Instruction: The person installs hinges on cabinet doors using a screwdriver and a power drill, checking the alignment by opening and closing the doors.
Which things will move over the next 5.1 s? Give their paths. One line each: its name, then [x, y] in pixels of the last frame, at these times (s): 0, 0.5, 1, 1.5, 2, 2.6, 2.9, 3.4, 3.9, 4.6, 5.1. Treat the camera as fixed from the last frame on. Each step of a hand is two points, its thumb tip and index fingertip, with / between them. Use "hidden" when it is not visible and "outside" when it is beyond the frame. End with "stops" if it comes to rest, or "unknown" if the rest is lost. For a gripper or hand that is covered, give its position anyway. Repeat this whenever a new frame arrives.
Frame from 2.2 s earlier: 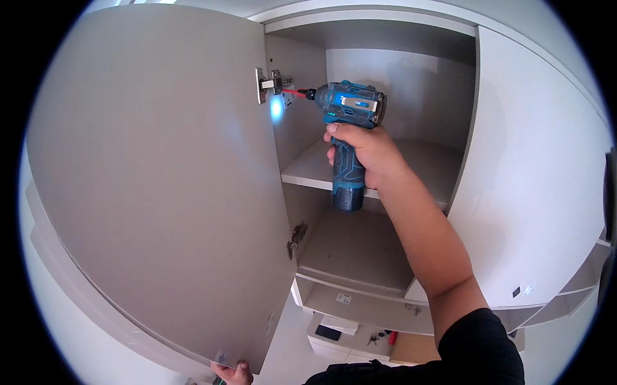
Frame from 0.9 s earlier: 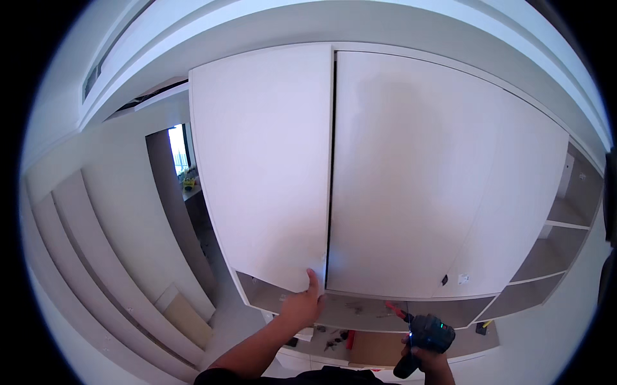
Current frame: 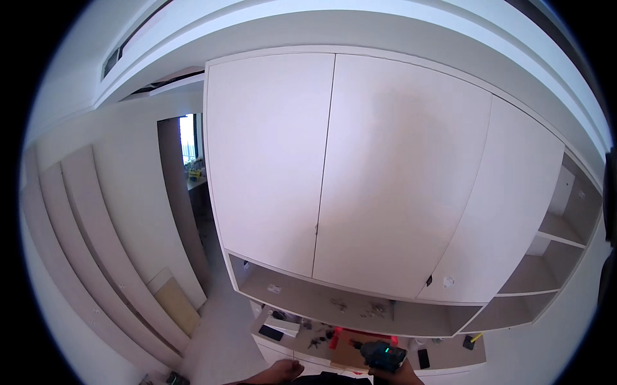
blue cordless power drill: [383, 355] [363, 359] [374, 362] [383, 367] [371, 361] [348, 340] [323, 314] [294, 317] [246, 331] [216, 335] [216, 341]
left hand: [300, 357]/[302, 359] [310, 345]/[315, 345] [330, 340]/[336, 341] [342, 333]/[347, 334] [282, 145]/[276, 113] [298, 322]/[312, 304] [284, 331]/[296, 296] [276, 328]/[278, 295] [260, 335]/[260, 327] [229, 344]/[230, 336] [232, 351]/[234, 345]
right hand: [372, 369]/[377, 352] [360, 373]/[368, 349] [368, 375]/[374, 357] [367, 372]/[374, 363] [350, 364]/[358, 353] [327, 339]/[336, 329] [309, 332]/[324, 319] [282, 326]/[296, 309] [308, 318]/[312, 304] [316, 225]/[326, 233] [318, 229]/[327, 236]

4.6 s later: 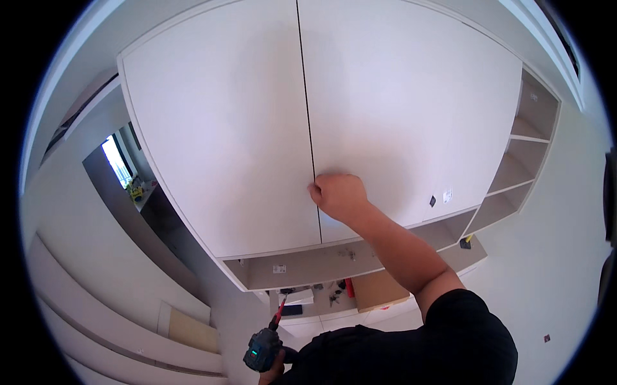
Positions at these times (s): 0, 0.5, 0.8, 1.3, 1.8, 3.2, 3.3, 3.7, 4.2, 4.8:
blue cordless power drill: [264, 349] [270, 356] [272, 356] [261, 363] [284, 375] [280, 239] [272, 234] [265, 237] [260, 233] [259, 232]
white hinged cabinet door: [231, 130] [231, 130] [231, 155] [213, 144] [122, 204] [145, 264] stops
left hand: [281, 350]/[277, 341] [291, 355]/[288, 349] [292, 356]/[289, 350] [280, 362]/[275, 354] [300, 374]/[297, 365] [285, 367]/[280, 360] [284, 372]/[280, 367] [280, 379]/[279, 376] stops
right hand: [313, 188]/[325, 193] [316, 191]/[327, 195] [317, 192]/[327, 196] [306, 278]/[321, 271] [259, 344]/[233, 341] [280, 255]/[267, 240] [272, 249]/[260, 235] [260, 246]/[255, 242] [255, 237]/[248, 237] [251, 238]/[245, 239]

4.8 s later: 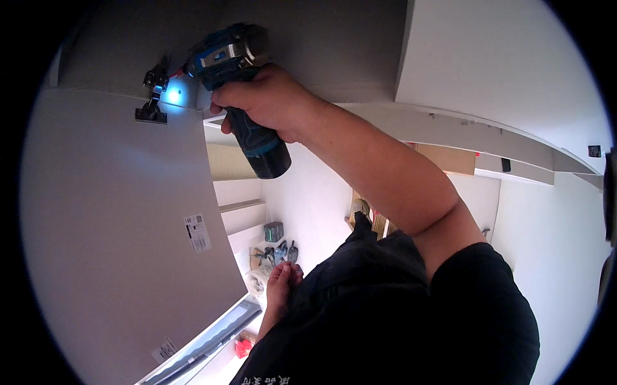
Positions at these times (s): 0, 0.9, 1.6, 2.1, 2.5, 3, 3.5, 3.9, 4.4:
blue cordless power drill: [237, 77] [341, 179] [445, 229] [455, 228] [447, 227] [441, 231] [445, 233] [440, 229] [434, 218]
white hinged cabinet door: [121, 231] [94, 229] outside outside [52, 120] stops
left hand: [286, 265]/[289, 262] [263, 254]/[267, 252] [341, 154]/[294, 106] [341, 135]/[303, 86] outside unknown
right hand: [214, 99]/[212, 96] [340, 189]/[329, 163] [438, 238]/[440, 215] [444, 240]/[447, 220] [442, 240]/[442, 219] [437, 242]/[438, 222] [440, 246]/[443, 228] [434, 244]/[438, 225] [433, 231]/[435, 213]

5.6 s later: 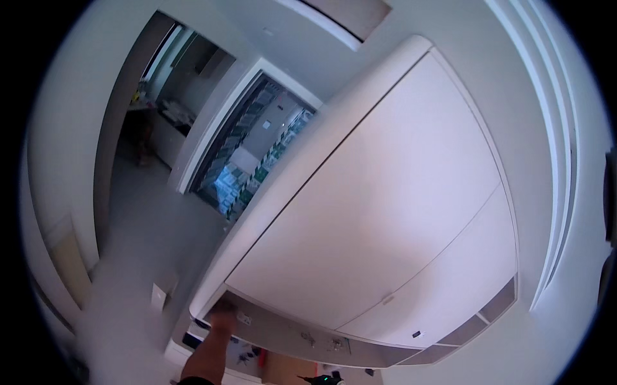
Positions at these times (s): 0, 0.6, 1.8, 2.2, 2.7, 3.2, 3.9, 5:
blue cordless power drill: [326, 379] [295, 375] [293, 335] stops
white hinged cabinet door: [376, 197] [376, 197] [376, 197] [376, 197] [376, 197] [376, 197] [376, 197] [379, 215]
blue-handled screwdriver: [355, 349] [355, 349] [355, 349] [354, 353] [354, 356] outside [383, 383] outside
left hand: [232, 314]/[232, 308] [229, 337]/[227, 321] outside outside outside outside [356, 347]/[349, 336] [378, 313]/[371, 316]
right hand: outside/[319, 379] [296, 381]/[294, 363] [323, 340]/[329, 336] [333, 346]/[335, 347] [339, 364]/[336, 368] outside outside outside

